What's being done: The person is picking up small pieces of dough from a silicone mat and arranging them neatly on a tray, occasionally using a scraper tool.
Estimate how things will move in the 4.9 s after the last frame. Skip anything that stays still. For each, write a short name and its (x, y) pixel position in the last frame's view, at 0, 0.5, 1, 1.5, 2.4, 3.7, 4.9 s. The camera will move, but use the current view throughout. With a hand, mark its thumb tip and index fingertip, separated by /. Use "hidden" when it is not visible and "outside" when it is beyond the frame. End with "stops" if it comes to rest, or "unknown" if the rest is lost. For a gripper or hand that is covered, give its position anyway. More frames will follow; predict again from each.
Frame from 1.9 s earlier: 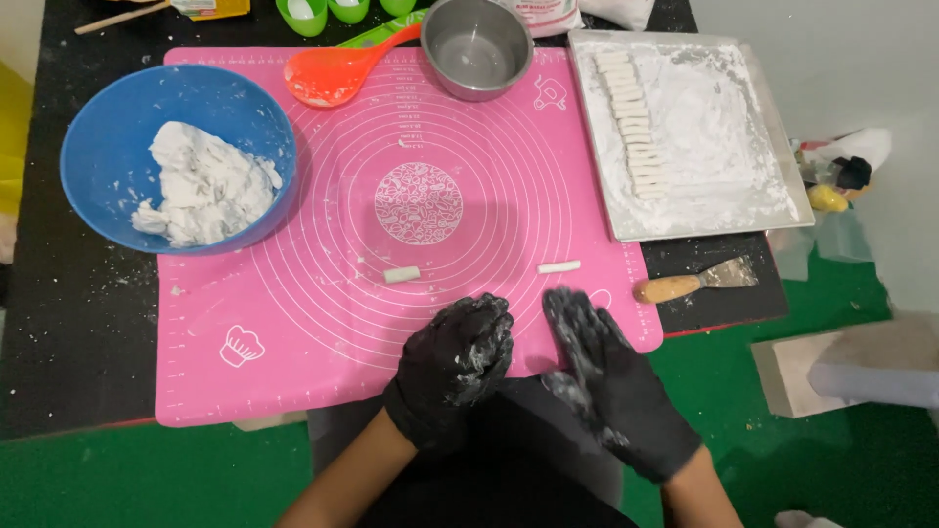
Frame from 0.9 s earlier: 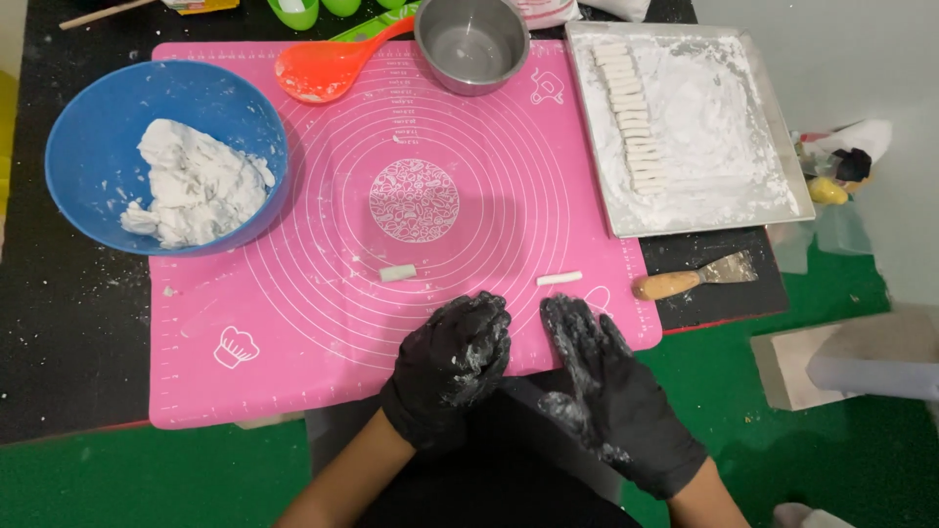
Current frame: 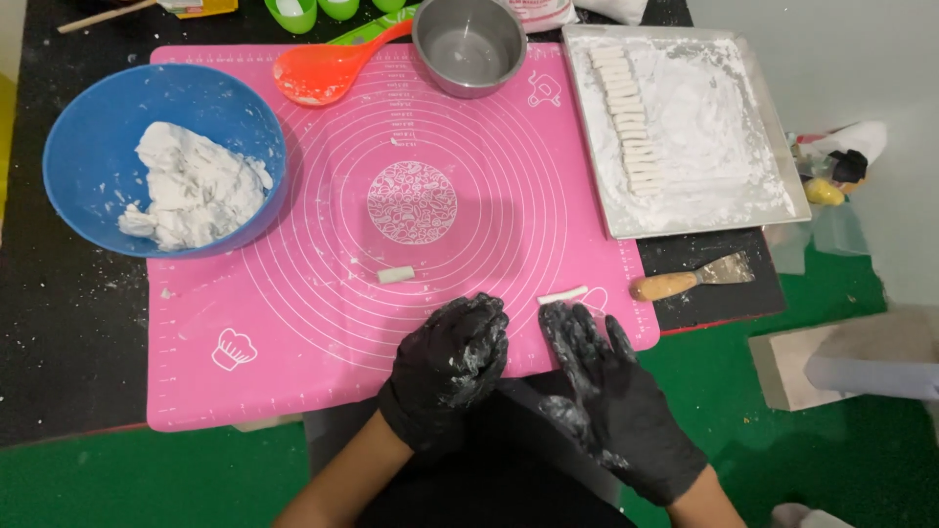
thin white dough stick: (562, 295) (571, 299) (579, 303) (553, 253) (553, 253) (558, 290) (556, 290)
metal scraper with wooden handle: (693, 277) (693, 277) (693, 277) (693, 277) (692, 279) (645, 290) (664, 268)
left hand: (496, 328)/(498, 308) (510, 333)/(499, 310) (499, 330)/(498, 308) (502, 340)/(506, 316) (525, 320)/(519, 292) (549, 280)/(517, 283) (526, 293)/(523, 280)
right hand: (546, 395)/(552, 331) (503, 288)/(521, 208) (536, 396)/(554, 326) (564, 239)/(575, 166) (671, 295)/(643, 275) (619, 272)/(619, 267) (661, 278)/(668, 264)

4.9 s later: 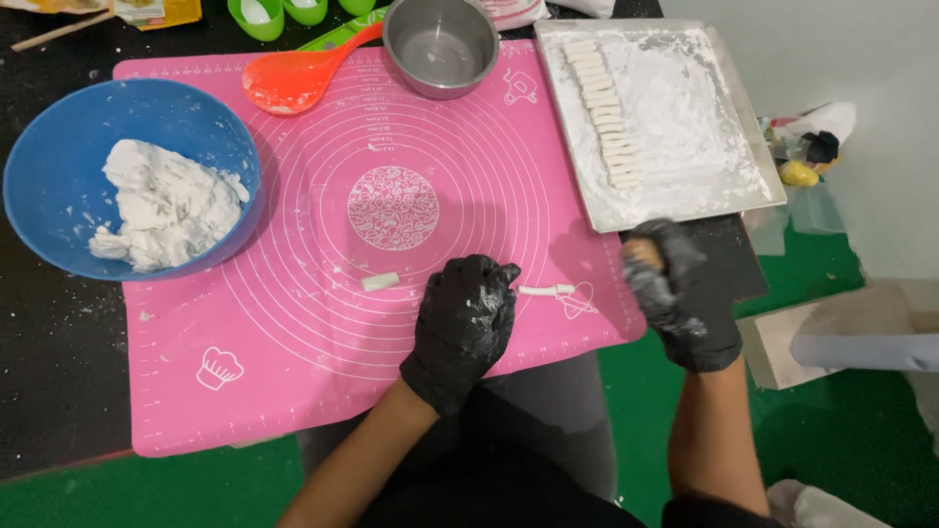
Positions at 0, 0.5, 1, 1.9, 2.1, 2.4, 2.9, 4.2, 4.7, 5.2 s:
thin white dough stick: (540, 290) (540, 290) (540, 290) (537, 301) (537, 304) (533, 308) (529, 319) hidden (628, 181) (630, 181)
metal scraper with wooden handle: (646, 261) (675, 266) stops
left hand: (511, 293)/(507, 280) (504, 293)/(508, 272) (529, 278)/(539, 247) (328, 237)/(303, 235) (340, 230)/(320, 236) (334, 231)/(322, 236) stops
right hand: (644, 270)/(650, 255) (581, 293)/(578, 264) (548, 299)/(558, 284) (533, 317)/(524, 281) (531, 319)/(525, 283) (533, 319)/(534, 292) (529, 329)/(529, 311) (638, 198)/(632, 186) (655, 168)/(652, 171) (674, 158)/(660, 163)

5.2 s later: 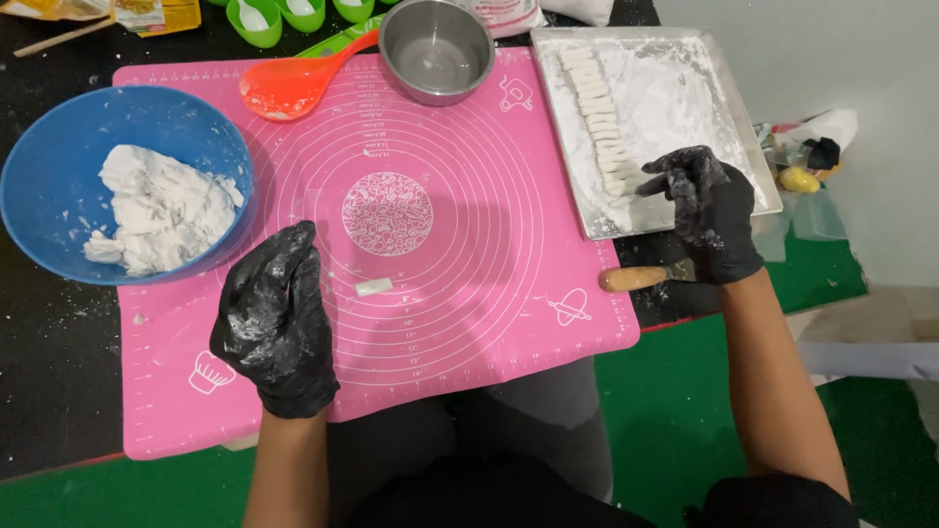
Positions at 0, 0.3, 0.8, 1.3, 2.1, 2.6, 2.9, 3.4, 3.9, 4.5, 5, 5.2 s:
short white dough stick: (373, 286) (373, 286) (373, 286) (373, 286) (373, 286) (373, 286) (382, 311) (397, 353) (445, 324) (508, 285) hidden hidden
left hand: (314, 245)/(299, 247) (311, 245)/(301, 247) (312, 246)/(302, 245) (302, 244)/(297, 241) (346, 276)/(346, 254) (165, 222)/(122, 187) (287, 277)/(236, 231) (300, 300)/(285, 261) (417, 323)/(421, 286) (510, 349)/(504, 325) (503, 354)/(486, 338) (494, 355)/(478, 348)
right hand: (663, 168)/(650, 173) (643, 182)/(643, 182) (658, 175)/(664, 182) (683, 161)/(679, 167) (585, 272)/(563, 243) (407, 309)/(381, 287) (381, 318)/(344, 289) (426, 355)/(376, 340) (503, 304)/(468, 280) (543, 275)/(524, 265) (465, 290)/(466, 221) (468, 330)/(478, 249)

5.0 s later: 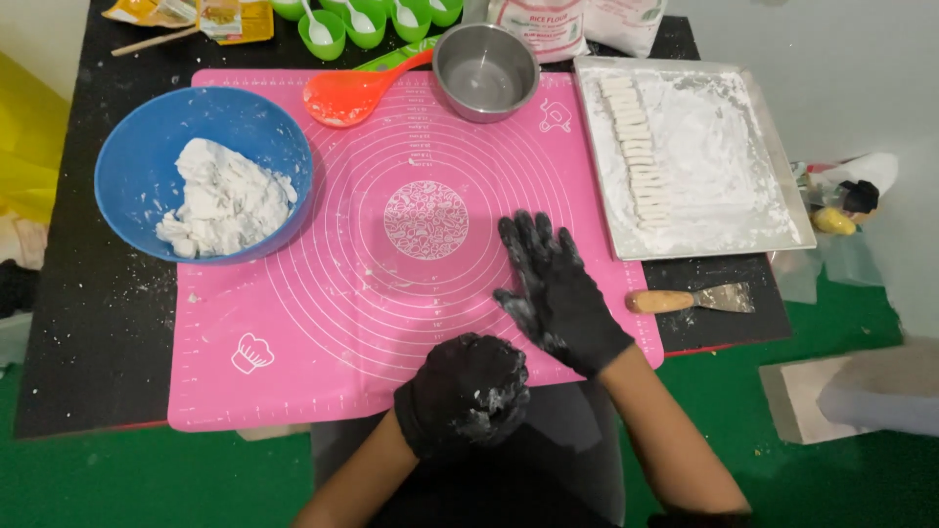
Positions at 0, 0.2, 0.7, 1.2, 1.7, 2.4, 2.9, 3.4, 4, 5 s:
left hand: (534, 360)/(518, 343) (526, 360)/(510, 352) (498, 339)/(494, 339) (476, 322)/(484, 322) (471, 319)/(482, 317) (485, 318)/(489, 318) (490, 319)/(488, 320) (483, 314)/(486, 317) stops
right hand: (499, 298)/(506, 231) (499, 335)/(516, 258) (493, 326)/(509, 239) (529, 405)/(547, 328) (510, 350)/(524, 271) (494, 331)/(511, 253) (583, 416)/(581, 352) (507, 339)/(520, 264) (509, 348)/(529, 263) (536, 377)/(545, 302)

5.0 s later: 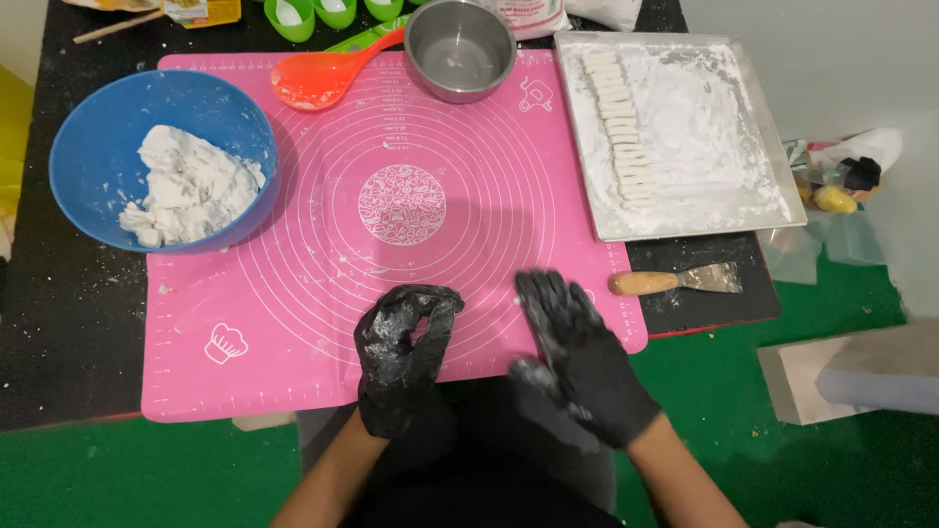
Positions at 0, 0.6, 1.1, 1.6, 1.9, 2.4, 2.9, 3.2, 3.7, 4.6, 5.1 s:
short white dough stick: hidden (523, 314) (525, 269) (525, 269) (522, 266) (520, 266) (519, 266) (518, 269) stops
metal scraper with wooden handle: (676, 280) (676, 280) (676, 280) (678, 284) (680, 270) (588, 238) (609, 235) (544, 298) (534, 317) stops
left hand: (447, 303)/(453, 304) (455, 305)/(453, 307) (453, 305)/(452, 305) (495, 309)/(479, 268) (511, 283)/(494, 253) (510, 287)/(497, 255) (508, 287)/(495, 253) (495, 282)/(512, 235) (452, 278)/(442, 236) (473, 278)/(464, 257) (440, 266)/(414, 251)
right hand: (513, 362)/(519, 286) (543, 385)/(557, 325) (540, 264)/(542, 202) (659, 301)/(664, 269) (731, 247)/(738, 238) (549, 194)/(552, 179) (505, 225)/(509, 208) (498, 298)/(507, 278) (514, 290)/(515, 266) (528, 282)/(533, 265) (501, 287)/(501, 267)

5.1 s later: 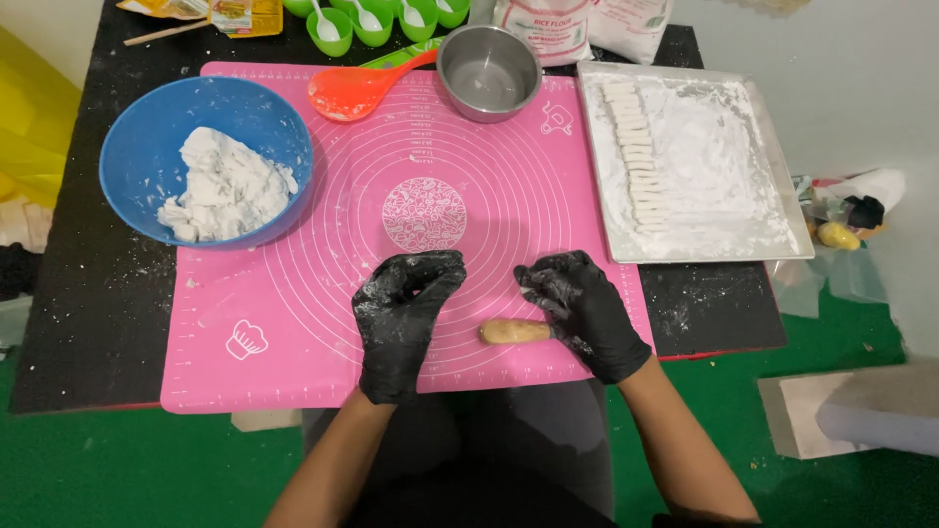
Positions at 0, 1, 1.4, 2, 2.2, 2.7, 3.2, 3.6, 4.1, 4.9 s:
short white dough stick: (528, 289) (539, 294) (542, 296) (529, 303) (540, 304) (653, 228) (649, 233) stops
left hand: (463, 277)/(438, 261) (475, 276)/(457, 264) stops
right hand: (516, 301)/(516, 282) (532, 302)/(528, 269) (548, 312)/(541, 284) (533, 317)/(528, 300) (536, 311)/(534, 299) (655, 254)/(654, 245) (651, 248)/(656, 238) (647, 239)/(650, 224) (650, 246)/(654, 230) (693, 240)/(677, 233)

